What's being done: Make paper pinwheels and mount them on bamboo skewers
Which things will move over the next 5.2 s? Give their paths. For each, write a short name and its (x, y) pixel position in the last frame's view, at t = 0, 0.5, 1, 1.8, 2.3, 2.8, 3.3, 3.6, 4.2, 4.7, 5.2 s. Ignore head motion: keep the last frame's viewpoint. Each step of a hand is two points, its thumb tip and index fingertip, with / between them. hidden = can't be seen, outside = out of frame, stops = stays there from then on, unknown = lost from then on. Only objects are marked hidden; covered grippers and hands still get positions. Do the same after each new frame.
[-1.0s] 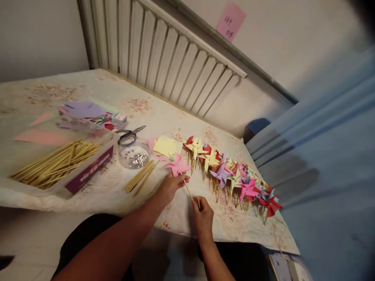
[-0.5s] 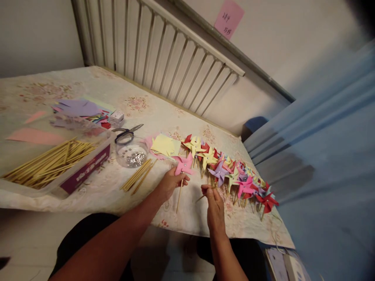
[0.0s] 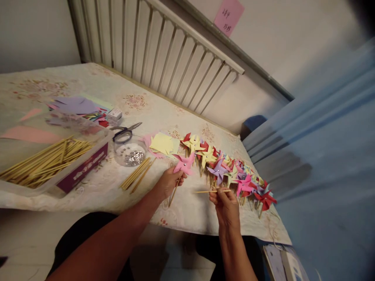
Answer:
pink paper pinwheel on a skewer: (185, 165) (185, 166) (185, 166) (186, 165) (188, 167) (190, 169) stops
bamboo skewer: (210, 191) (209, 188) (202, 190) (218, 201) (203, 183) (199, 183) stops
right hand: (218, 189)/(220, 191) (220, 185)/(220, 187) (214, 187)/(217, 186) (219, 205)/(218, 205) (211, 191)/(209, 189) (204, 188)/(201, 186) stops

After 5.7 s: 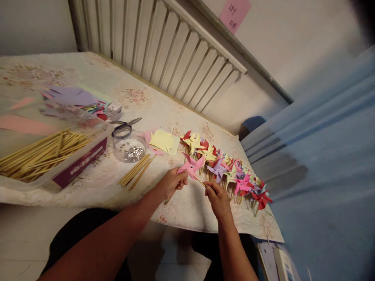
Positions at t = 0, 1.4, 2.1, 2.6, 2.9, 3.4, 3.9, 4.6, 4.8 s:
bamboo skewer: (202, 183) (222, 170) (211, 164) (211, 165) (211, 165) (211, 166) (213, 165) (214, 178) (201, 183)
right hand: (207, 186)/(202, 186) (235, 172)/(231, 172) (217, 166)/(213, 169) (216, 166)/(213, 170) (216, 167)/(213, 171) (215, 167)/(213, 171) (216, 168)/(214, 171) (216, 183)/(215, 185) (204, 191)/(202, 193)

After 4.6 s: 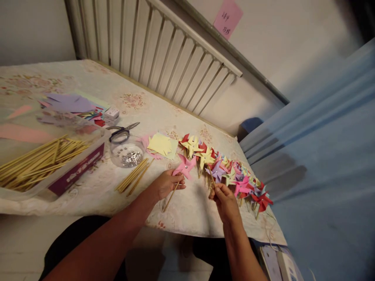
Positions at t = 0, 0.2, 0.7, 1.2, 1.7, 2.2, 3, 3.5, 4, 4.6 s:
pink paper pinwheel on a skewer: (185, 167) (184, 166) (184, 162) (181, 162) (179, 159) (181, 164) (180, 167) stops
bamboo skewer: (212, 181) (200, 186) (189, 190) (181, 192) (184, 191) (202, 194) (204, 201) (205, 201) (204, 196) (202, 184)
left hand: (186, 178)/(182, 177) (186, 177)/(182, 176) (185, 172)/(182, 175) (183, 172)/(180, 173) (186, 180)/(182, 177) (183, 173)/(183, 172) (181, 167)/(180, 166) (179, 167)/(178, 160) (181, 169)/(180, 162) (181, 169)/(180, 163)
right hand: (215, 186)/(213, 188) (202, 195)/(200, 196) (188, 200)/(187, 204) (181, 201)/(181, 203) (184, 199)/(183, 202) (202, 199)/(201, 202) (206, 203)/(205, 205) (207, 203)/(206, 206) (207, 201)/(206, 203) (213, 196)/(210, 199)

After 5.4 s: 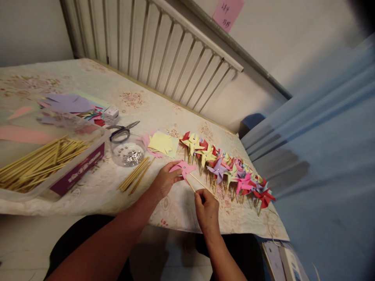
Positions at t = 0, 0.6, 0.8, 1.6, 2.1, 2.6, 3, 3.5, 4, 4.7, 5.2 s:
pink paper pinwheel on a skewer: (185, 169) (185, 169) (186, 170) (186, 170) (184, 170) (186, 174) (177, 178) (176, 181) stops
bamboo skewer: (192, 187) (191, 186) (191, 187) (190, 188) (191, 193) (191, 199) (201, 195) (196, 198) (193, 198) (193, 203) (192, 203)
left hand: (184, 169)/(182, 162) (186, 170)/(183, 163) (186, 170)/(183, 164) (186, 171)/(183, 165) (184, 168)/(181, 165) (184, 170)/(182, 170) (181, 175)/(178, 176) (172, 172)/(173, 176) (177, 175)/(176, 179) (179, 175)/(178, 178) (178, 169)/(180, 176)
right hand: (198, 193)/(195, 198) (195, 191)/(193, 197) (196, 191)/(193, 197) (194, 192)/(192, 198) (197, 203)/(196, 209) (197, 207)/(195, 211) (203, 206)/(202, 208) (198, 204)/(195, 204) (200, 204)/(197, 204) stops

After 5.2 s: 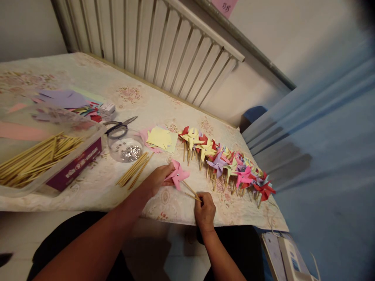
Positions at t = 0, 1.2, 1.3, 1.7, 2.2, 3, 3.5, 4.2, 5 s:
pink paper pinwheel on a skewer: (178, 176) (189, 164) (189, 164) (185, 167) (184, 166) (184, 167) (183, 168) (186, 164) (184, 159)
bamboo skewer: (192, 197) (197, 191) (197, 191) (194, 192) (193, 192) (192, 193) (192, 193) (196, 192) (190, 188)
left hand: (176, 163)/(179, 171) (185, 169)/(184, 171) (185, 169)/(184, 171) (186, 168)/(185, 172) (185, 168)/(184, 172) (186, 168)/(185, 170) (185, 167)/(184, 170) (183, 168)/(182, 171) (192, 179)/(189, 181)
right hand: (200, 197)/(196, 198) (200, 192)/(197, 193) (200, 192)/(197, 193) (199, 193)/(196, 194) (199, 193)/(196, 194) (199, 193)/(196, 194) (199, 193)/(196, 195) (200, 192)/(198, 193) (194, 189)/(192, 190)

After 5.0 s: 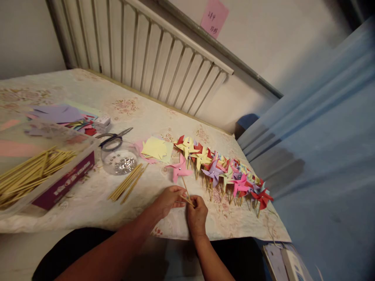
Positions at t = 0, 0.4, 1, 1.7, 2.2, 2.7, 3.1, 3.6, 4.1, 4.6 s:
pink paper pinwheel on a skewer: (180, 169) (175, 167) (177, 164) (180, 167) (182, 166) (185, 166) (181, 180) (178, 211) (173, 201) (171, 199)
bamboo skewer: (186, 200) (180, 203) (181, 204) (181, 204) (181, 205) (182, 206) (193, 227) (210, 215) (211, 211) (210, 211)
left hand: (188, 190)/(185, 192) (185, 189)/(181, 193) (183, 187)/(179, 190) (183, 188)/(182, 190) (183, 189)/(182, 190) (174, 188)/(177, 190) (162, 194)/(165, 197) (161, 195)/(161, 200) (171, 181)/(169, 183) (172, 181)/(172, 183)
right hand: (190, 200)/(189, 201) (181, 197)/(181, 201) (180, 199)/(180, 202) (179, 199)/(180, 204) (180, 199)/(180, 203) (181, 202)/(180, 204) (191, 224)/(191, 225) (212, 218)/(209, 219) stops

